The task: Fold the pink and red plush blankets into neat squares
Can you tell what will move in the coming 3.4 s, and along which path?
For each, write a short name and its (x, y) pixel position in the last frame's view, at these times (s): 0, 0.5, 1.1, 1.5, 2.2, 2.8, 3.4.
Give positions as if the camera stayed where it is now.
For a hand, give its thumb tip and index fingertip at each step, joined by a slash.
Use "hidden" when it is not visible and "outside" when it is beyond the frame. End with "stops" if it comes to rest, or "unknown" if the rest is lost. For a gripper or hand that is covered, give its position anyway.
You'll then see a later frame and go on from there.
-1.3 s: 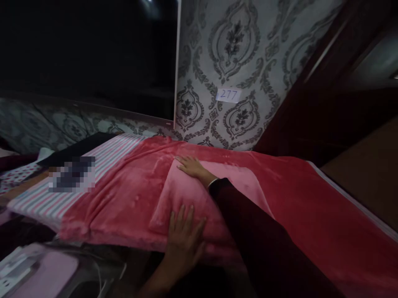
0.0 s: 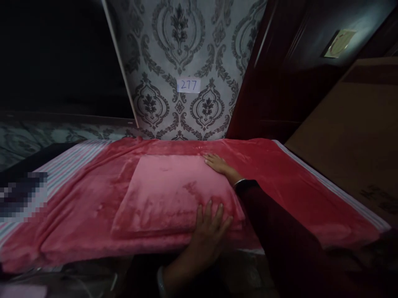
left hand: (225, 237)/(231, 217) (187, 224)/(198, 212) (151, 205)/(149, 189) (150, 201)/(148, 187) (148, 200)/(145, 187) (146, 200)/(145, 187) (147, 208)/(148, 194)
right hand: (205, 160)/(204, 155) (178, 212)/(169, 199) (157, 224)/(149, 208) (214, 197)/(215, 184) (234, 199)/(233, 190) (240, 205)/(236, 194) (237, 204)/(236, 194)

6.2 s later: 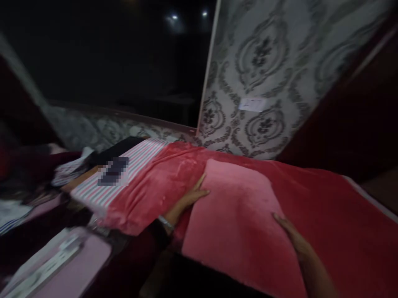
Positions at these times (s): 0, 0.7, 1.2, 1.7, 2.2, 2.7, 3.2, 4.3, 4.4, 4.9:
folded pink plush blanket: (238, 222) (358, 241) hidden hidden hidden hidden hidden hidden hidden hidden
right hand: (276, 222)/(272, 213) outside unknown

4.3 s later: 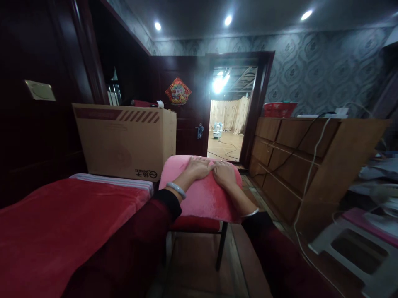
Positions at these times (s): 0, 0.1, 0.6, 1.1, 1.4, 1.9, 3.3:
left hand: (215, 162)/(212, 162) (214, 164)/(207, 163) (191, 165)/(187, 161) (191, 165)/(187, 160) (191, 166)/(187, 160) (190, 176)/(190, 161) (184, 198)/(186, 168)
right hand: (215, 164)/(213, 164) (215, 166)/(213, 166) (213, 162)/(211, 160) (197, 163)/(197, 162) (206, 162)/(207, 161) (207, 162)/(208, 162) (212, 195)/(211, 167)

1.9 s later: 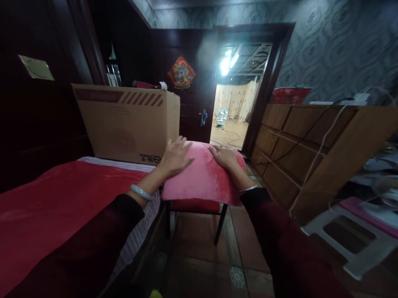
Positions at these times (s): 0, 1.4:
left hand: (194, 161)/(194, 146) (187, 181)/(190, 153)
right hand: (211, 147)/(212, 148) (215, 179)/(214, 153)

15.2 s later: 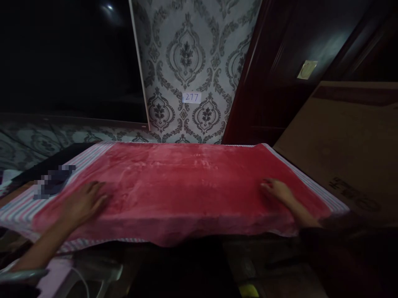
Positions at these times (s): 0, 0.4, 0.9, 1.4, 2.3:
red plush blanket: (187, 186) (187, 186) (186, 185) (184, 186) (174, 184)
left hand: (104, 193)/(103, 187) (175, 214)/(175, 206) (177, 206)/(174, 212) (174, 213)/(173, 217) (210, 208)/(210, 211)

